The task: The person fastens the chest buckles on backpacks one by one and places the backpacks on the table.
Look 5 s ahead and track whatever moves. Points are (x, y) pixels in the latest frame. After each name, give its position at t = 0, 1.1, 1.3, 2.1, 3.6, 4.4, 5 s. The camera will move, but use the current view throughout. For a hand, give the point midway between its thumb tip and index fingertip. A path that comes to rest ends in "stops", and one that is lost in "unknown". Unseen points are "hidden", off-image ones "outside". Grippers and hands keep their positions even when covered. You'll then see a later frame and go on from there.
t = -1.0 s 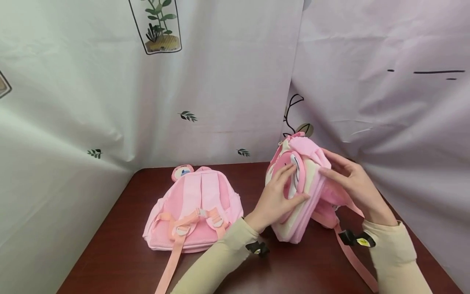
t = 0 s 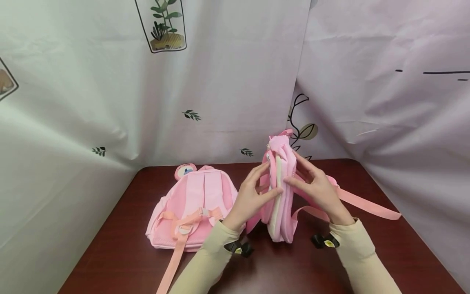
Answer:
pink whale backpack: (281, 189) (271, 193) (273, 194) (286, 191) (292, 196) stops
left hand: (274, 176) (240, 155) (242, 158) (247, 188) (252, 198) (260, 199) (278, 198)
right hand: (286, 165) (254, 181) (253, 186) (254, 214) (254, 236) (298, 199) (314, 192)

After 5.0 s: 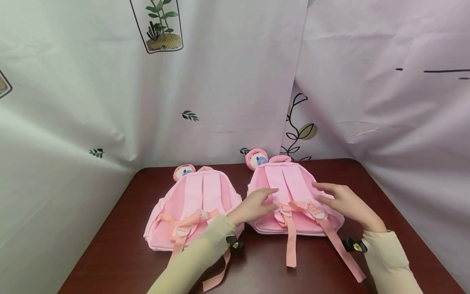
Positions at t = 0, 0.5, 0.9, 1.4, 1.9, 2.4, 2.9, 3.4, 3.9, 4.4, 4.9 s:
left hand: (276, 200) (298, 209) (297, 218) (297, 221) (299, 219) (296, 219) (295, 218) (296, 224) (297, 224) (298, 217) (291, 199)
right hand: (314, 193) (307, 207) (306, 211) (302, 212) (303, 209) (299, 208) (296, 210) (296, 215) (296, 217) (295, 214) (299, 201)

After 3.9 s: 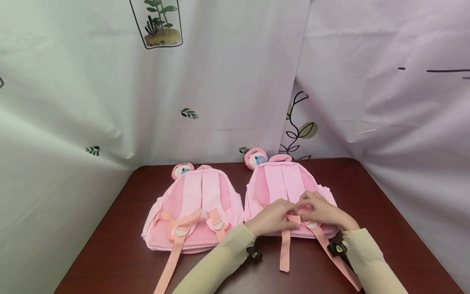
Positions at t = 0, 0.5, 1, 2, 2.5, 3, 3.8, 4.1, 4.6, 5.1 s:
left hand: (297, 224) (298, 217) (291, 199) (284, 186) (286, 187) (287, 189) (288, 192) stops
right hand: (296, 217) (295, 214) (299, 201) (300, 188) (295, 192) (295, 193) stops

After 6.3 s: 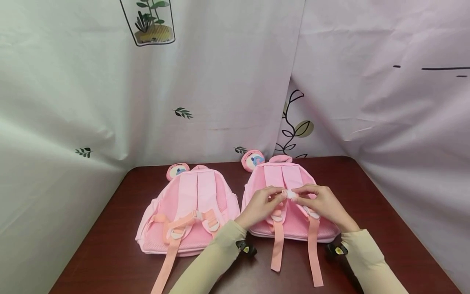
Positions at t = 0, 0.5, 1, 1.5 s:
left hand: (285, 195) (285, 196) (287, 206) (287, 216)
right hand: (291, 198) (291, 199) (293, 208) (294, 215)

